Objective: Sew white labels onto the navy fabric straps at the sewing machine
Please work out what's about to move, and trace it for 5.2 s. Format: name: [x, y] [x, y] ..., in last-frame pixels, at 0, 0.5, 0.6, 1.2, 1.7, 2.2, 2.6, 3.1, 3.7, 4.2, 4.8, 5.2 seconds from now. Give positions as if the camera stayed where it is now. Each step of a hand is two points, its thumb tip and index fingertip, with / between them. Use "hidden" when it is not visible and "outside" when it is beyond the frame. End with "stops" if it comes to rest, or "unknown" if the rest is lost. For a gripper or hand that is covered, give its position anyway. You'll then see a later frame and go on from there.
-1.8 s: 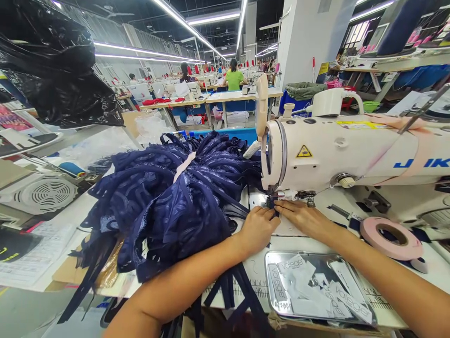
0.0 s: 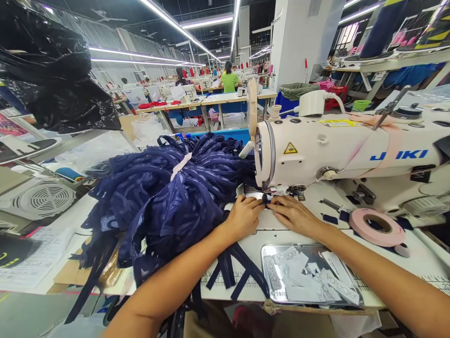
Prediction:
navy fabric strap: [259, 199] [254, 202] [254, 203] [258, 203] [262, 198] [263, 198] [262, 197] [265, 198] [266, 200] [266, 200] [269, 200] [270, 201]
left hand: [257, 216]/[267, 208] [261, 226]/[263, 222] [254, 223]/[255, 219] [249, 220]/[253, 209] [256, 216]/[265, 209] [255, 215]/[266, 206] [254, 208]/[263, 200] [257, 203]/[259, 194] [259, 203]/[261, 194] [260, 199]/[261, 194] [253, 209]/[252, 209] [233, 251]/[235, 254]
right hand: [275, 212]/[265, 208] [276, 213]/[267, 212] [276, 212]/[268, 212] [278, 214]/[268, 211] [277, 213]/[268, 210] [274, 212]/[267, 207] [274, 212]/[268, 201] [278, 215]/[277, 209] [284, 211]/[276, 215] [282, 211]/[276, 215] [293, 200]/[283, 202] [288, 206]/[283, 203]

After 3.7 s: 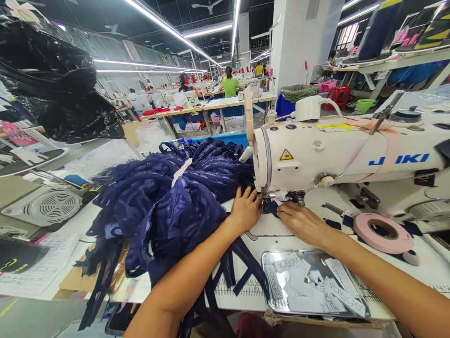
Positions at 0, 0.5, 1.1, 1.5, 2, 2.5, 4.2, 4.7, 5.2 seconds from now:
tied bundle of navy garments: [172, 202] [172, 202] [172, 202] [172, 202] [173, 207] [173, 203] [166, 221] [169, 205] [163, 205]
navy fabric strap: hidden hidden hidden hidden hidden hidden hidden [252, 233] [264, 246]
left hand: [260, 208]/[262, 199] [260, 204]/[262, 199] [253, 214]/[252, 214] [233, 258]/[236, 261] [238, 284]/[236, 298] [161, 322]/[176, 329] [221, 249]/[236, 251] [236, 238]/[241, 230] [256, 243]/[254, 243]
right hand: [285, 217]/[278, 220] [283, 217]/[277, 220] [294, 205]/[285, 207] [289, 211]/[285, 208] [276, 231]/[268, 230] [210, 234]/[216, 218] unknown

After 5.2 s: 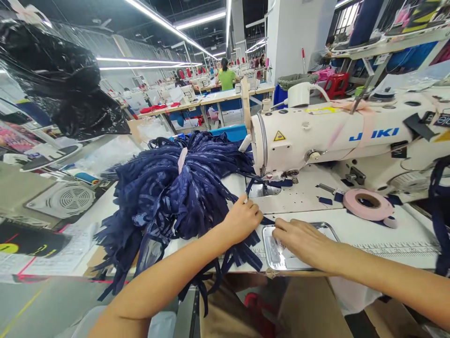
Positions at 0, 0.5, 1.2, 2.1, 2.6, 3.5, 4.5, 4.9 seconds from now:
navy fabric strap: [263, 220] [268, 194] [255, 206] [256, 195] [269, 191] [265, 201] [264, 193] [264, 194]
white label: hidden [305, 211] [262, 196] [263, 199] hidden hidden hidden hidden
small navy fabric tab: hidden hidden hidden hidden hidden [281, 193] [271, 195] [270, 196]
left hand: [256, 218]/[255, 219] [273, 195]/[273, 198] [266, 194]/[264, 200] [264, 199]/[260, 204] [269, 198]/[266, 201] [264, 204]/[260, 208] [263, 201]/[261, 204] [264, 203]/[262, 204]
right hand: [287, 238]/[281, 245] [313, 202]/[313, 208] [264, 191]/[267, 196] [272, 194]/[273, 195] unknown

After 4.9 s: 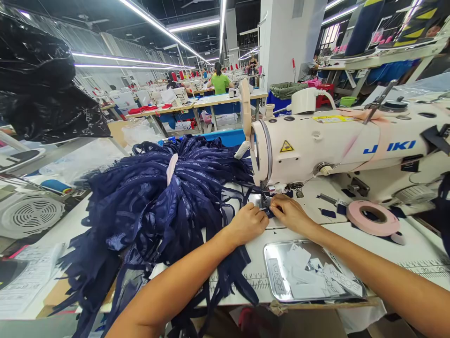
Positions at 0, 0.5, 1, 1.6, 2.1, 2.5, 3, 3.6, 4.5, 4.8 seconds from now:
navy fabric strap: [264, 207] [265, 208] [264, 203] [264, 201] [265, 198] [264, 198] [257, 202] [257, 199] [257, 204] [256, 205]
left hand: [265, 217]/[262, 218] [266, 218]/[262, 220] [265, 221]/[265, 221] [268, 217]/[269, 219] [272, 215]/[271, 215] [271, 212]/[269, 212] [245, 204]/[248, 205] [259, 220]/[265, 209] [242, 220]/[251, 201] [245, 220]/[248, 211]
right hand: [271, 205]/[273, 214] [274, 215]/[267, 217] [280, 211]/[267, 210] [279, 207]/[266, 205] [280, 205]/[266, 202] [281, 203]/[265, 201] [276, 213]/[266, 207] [276, 210]/[265, 208] [276, 214]/[267, 210] [276, 214]/[267, 211]

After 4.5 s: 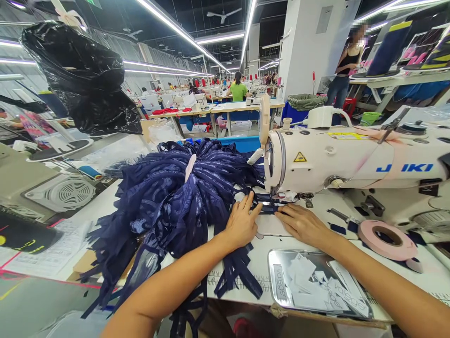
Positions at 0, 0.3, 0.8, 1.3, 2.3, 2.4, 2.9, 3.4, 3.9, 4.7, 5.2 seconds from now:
navy fabric strap: [266, 208] [264, 209] [264, 209] [265, 208] [270, 201] [270, 201] [272, 203] [274, 204] [274, 205] [274, 205] [278, 203]
left hand: [250, 222]/[260, 205] [253, 222]/[256, 214] [253, 221]/[260, 212] [254, 222]/[261, 213] [261, 218]/[272, 209] [262, 216]/[272, 207] [263, 209]/[264, 199] [265, 207]/[267, 201] [265, 205]/[267, 200] [263, 203]/[263, 201] [246, 231]/[256, 223]
right hand: [283, 220]/[275, 216] [284, 221]/[275, 216] [284, 221]/[274, 217] [284, 220]/[275, 216] [280, 218]/[275, 209] [281, 218]/[275, 207] [285, 214]/[285, 208] [295, 217]/[288, 219] [292, 218]/[287, 222] [302, 211]/[291, 212] [295, 212]/[296, 212]

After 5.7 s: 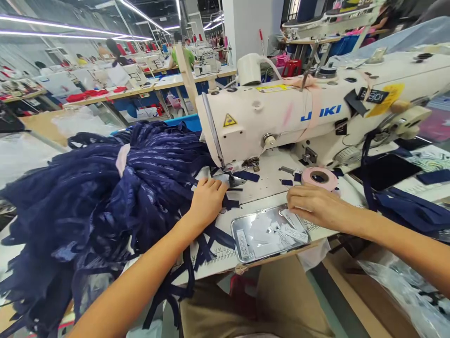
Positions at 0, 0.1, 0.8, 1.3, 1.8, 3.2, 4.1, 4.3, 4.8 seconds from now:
navy fabric strap: [229, 203] [240, 191] [225, 188] [222, 192] [218, 205] [234, 183] [233, 193] [234, 193] [226, 196]
white label: hidden hidden [282, 226] [275, 205] [225, 196] hidden hidden hidden hidden
small navy fabric tab: hidden hidden hidden hidden hidden hidden [267, 158] [268, 159] [238, 195]
left hand: [223, 190]/[226, 193] [232, 185]/[237, 185] [229, 190]/[230, 194] [230, 192]/[229, 195] [228, 190]/[228, 199] [235, 192]/[231, 196] [232, 198]/[229, 203] [231, 198]/[229, 203] [226, 202]/[222, 206]
right hand: [289, 208]/[291, 214] [291, 220]/[291, 223] [290, 227]/[287, 230] [277, 199]/[282, 204] [229, 187]/[233, 191] [262, 147]/[254, 141] [269, 165]/[272, 167] [273, 159]/[274, 165] [238, 190]/[239, 198]

